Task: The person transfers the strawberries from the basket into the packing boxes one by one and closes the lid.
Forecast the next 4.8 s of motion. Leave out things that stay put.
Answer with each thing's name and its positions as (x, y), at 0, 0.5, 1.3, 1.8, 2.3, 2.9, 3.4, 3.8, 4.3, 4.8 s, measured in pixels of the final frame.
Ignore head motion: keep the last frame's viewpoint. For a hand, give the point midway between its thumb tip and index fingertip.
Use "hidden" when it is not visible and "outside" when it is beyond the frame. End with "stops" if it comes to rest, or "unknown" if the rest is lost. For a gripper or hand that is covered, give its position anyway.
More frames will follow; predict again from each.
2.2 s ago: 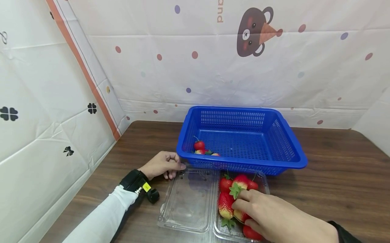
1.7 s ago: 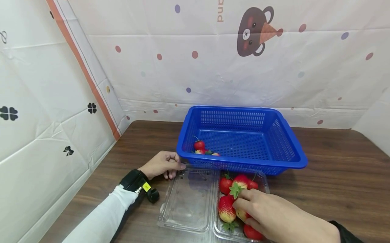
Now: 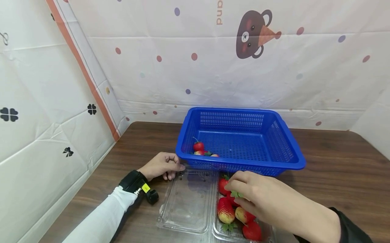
right hand: (232, 202) (230, 186) (225, 166) (223, 162) (221, 155) (219, 153) (217, 153) (215, 155) (214, 157) (216, 159)

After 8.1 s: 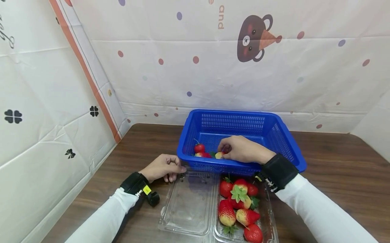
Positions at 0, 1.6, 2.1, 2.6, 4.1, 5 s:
large red and yellow strawberry: (222, 155) (228, 151) (230, 151) (234, 152) (237, 175) (238, 188)
right hand: (221, 157) (227, 151) (230, 153) (233, 154) (235, 178) (235, 192)

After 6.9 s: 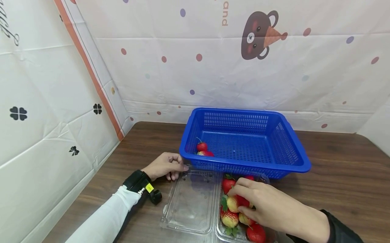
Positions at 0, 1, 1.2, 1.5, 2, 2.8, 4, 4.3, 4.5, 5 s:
right hand: (235, 209) (233, 208) (233, 208) (233, 205) (230, 191) (223, 169) (213, 155) (211, 154) (209, 154) (208, 153)

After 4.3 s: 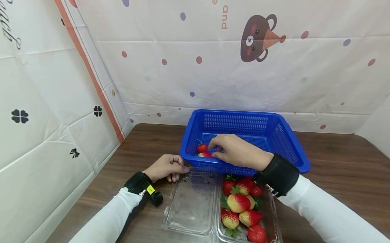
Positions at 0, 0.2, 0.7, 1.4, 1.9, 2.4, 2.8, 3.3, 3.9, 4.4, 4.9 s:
right hand: (212, 155) (210, 155) (208, 154) (204, 156) (203, 157) (203, 157) (203, 157) (204, 159) stops

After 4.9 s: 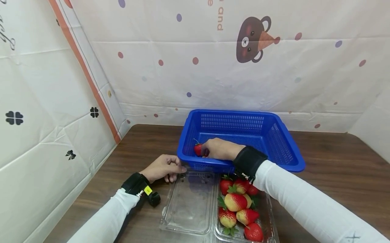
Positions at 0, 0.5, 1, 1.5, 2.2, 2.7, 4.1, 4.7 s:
leafy red and yellow strawberry: (205, 153) (205, 152) (206, 150) (208, 148) (211, 148) (214, 150) (220, 149) (224, 150)
right hand: (203, 160) (202, 156) (202, 152) (205, 151) (208, 150) (211, 152) (217, 152) (222, 153)

